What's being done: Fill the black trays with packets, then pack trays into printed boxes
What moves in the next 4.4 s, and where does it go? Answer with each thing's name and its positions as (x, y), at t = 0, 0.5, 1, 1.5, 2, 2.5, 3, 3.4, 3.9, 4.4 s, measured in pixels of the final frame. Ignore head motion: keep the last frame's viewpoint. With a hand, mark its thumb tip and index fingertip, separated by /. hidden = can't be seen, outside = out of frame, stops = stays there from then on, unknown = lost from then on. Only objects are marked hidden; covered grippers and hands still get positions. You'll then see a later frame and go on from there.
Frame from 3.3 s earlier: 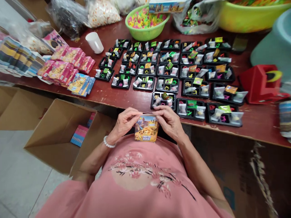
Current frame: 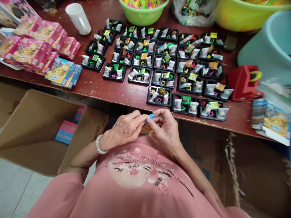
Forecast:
blue and yellow printed box: (147, 125) (133, 105) (132, 97) (130, 98) (127, 94) (132, 95) (133, 96) (134, 97) (126, 101) (132, 120)
black tray with packets and rings: (160, 96) (160, 96) (160, 96) (160, 95) (154, 94) (146, 96) (148, 97) (147, 98) hidden hidden
left hand: (143, 121)/(149, 117) (116, 99)/(122, 93) (126, 110)/(128, 87) (127, 111)/(128, 88) (126, 107)/(126, 85) (129, 108)/(132, 82) (131, 110)/(132, 86) (131, 109)/(134, 86) (130, 108)/(129, 98) (130, 123)/(119, 109)
right hand: (147, 118)/(153, 114) (148, 108)/(141, 103) (138, 106)/(130, 99) (157, 106)/(164, 86) (152, 104)/(158, 82) (141, 107)/(143, 84) (148, 95)/(148, 93) (143, 97)/(144, 98) (139, 101)/(143, 90) (141, 117)/(141, 107)

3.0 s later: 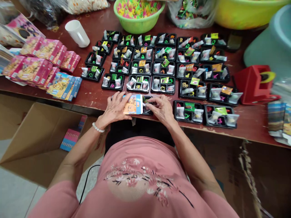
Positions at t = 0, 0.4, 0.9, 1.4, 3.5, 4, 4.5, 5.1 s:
blue and yellow printed box: (132, 105) (133, 105) (123, 113) (130, 133) (129, 106) (129, 107) (130, 107) (135, 103)
left hand: (130, 119)/(130, 94) (130, 118)/(132, 95) (127, 121)/(126, 109) (128, 136)/(116, 122) (124, 106)/(122, 102) (125, 109)/(124, 104) (126, 107)/(125, 105) (128, 108)/(132, 104)
right hand: (146, 104)/(147, 101) (142, 106)/(142, 107) (135, 115)/(139, 102) (139, 130)/(139, 119) unknown

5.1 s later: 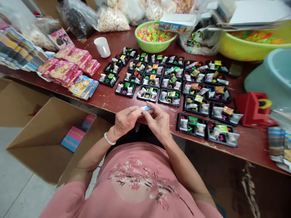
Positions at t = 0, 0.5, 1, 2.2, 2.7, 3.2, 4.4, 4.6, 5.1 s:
blue and yellow printed box: (145, 110) (145, 107) (146, 126) hidden hidden (80, 83) stops
blue and yellow printed box: hidden hidden hidden outside outside (158, 123) (148, 127) (144, 128) (141, 130)
left hand: (139, 114)/(143, 110) (139, 109)/(142, 104) (135, 131)/(141, 111) (136, 110)/(136, 97) (163, 130)/(168, 119) (152, 136)/(163, 132) (149, 127)/(145, 123) (145, 124)/(142, 123) (139, 126)/(133, 114)
right hand: (144, 111)/(144, 102) (143, 109)/(147, 100) (138, 117)/(139, 116) (269, 165)/outside outside (155, 142)/(159, 123) (153, 122)/(151, 117) (154, 126)/(148, 120) (152, 124)/(153, 114)

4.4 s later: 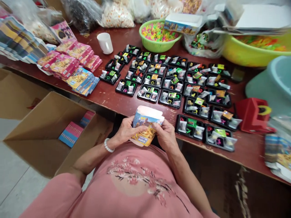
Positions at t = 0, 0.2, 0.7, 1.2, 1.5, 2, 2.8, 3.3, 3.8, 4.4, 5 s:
blue and yellow printed box: (146, 127) (143, 127) (141, 130) (137, 132) (137, 136) (137, 137) (139, 138) (138, 140) (139, 139) (140, 139) (139, 137)
left hand: (148, 127)/(144, 122) (144, 123)/(140, 122) (138, 125)/(132, 113) (130, 120)/(129, 122) (132, 124)/(131, 119) (133, 123)/(132, 123) (136, 124)/(131, 127) (134, 131)/(134, 127) (135, 127)/(133, 125) (137, 126)/(135, 126) (135, 131)/(137, 129)
right hand: (152, 122)/(151, 116) (153, 126)/(147, 119) (150, 124)/(152, 114) (146, 118)/(147, 120) (145, 124)/(145, 124) (141, 124)/(144, 125) (144, 126)/(142, 125) (145, 131)/(143, 127) (273, 126)/(271, 129) unknown

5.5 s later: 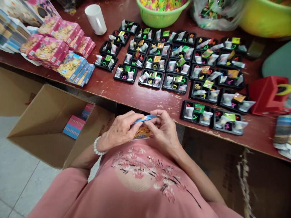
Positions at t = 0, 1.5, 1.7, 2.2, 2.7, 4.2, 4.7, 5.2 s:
blue and yellow printed box: (143, 127) (152, 105) (151, 103) (155, 105) (155, 106) (148, 125) stops
black tray with green packet: (197, 114) (192, 112) (186, 106) (172, 108) (172, 109) hidden hidden hidden
left hand: (141, 121)/(147, 118) (147, 117)/(153, 96) (148, 116)/(152, 95) (150, 118)/(155, 92) (154, 120)/(159, 98) (142, 119)/(139, 119) (143, 120)/(145, 118) (146, 117)/(144, 116)
right hand: (144, 120)/(150, 113) (186, 121)/(197, 100) (180, 118)/(194, 93) (166, 119)/(172, 95) (175, 110)/(178, 105) (158, 118)/(157, 119) (159, 118)/(158, 119) (155, 117)/(157, 118)

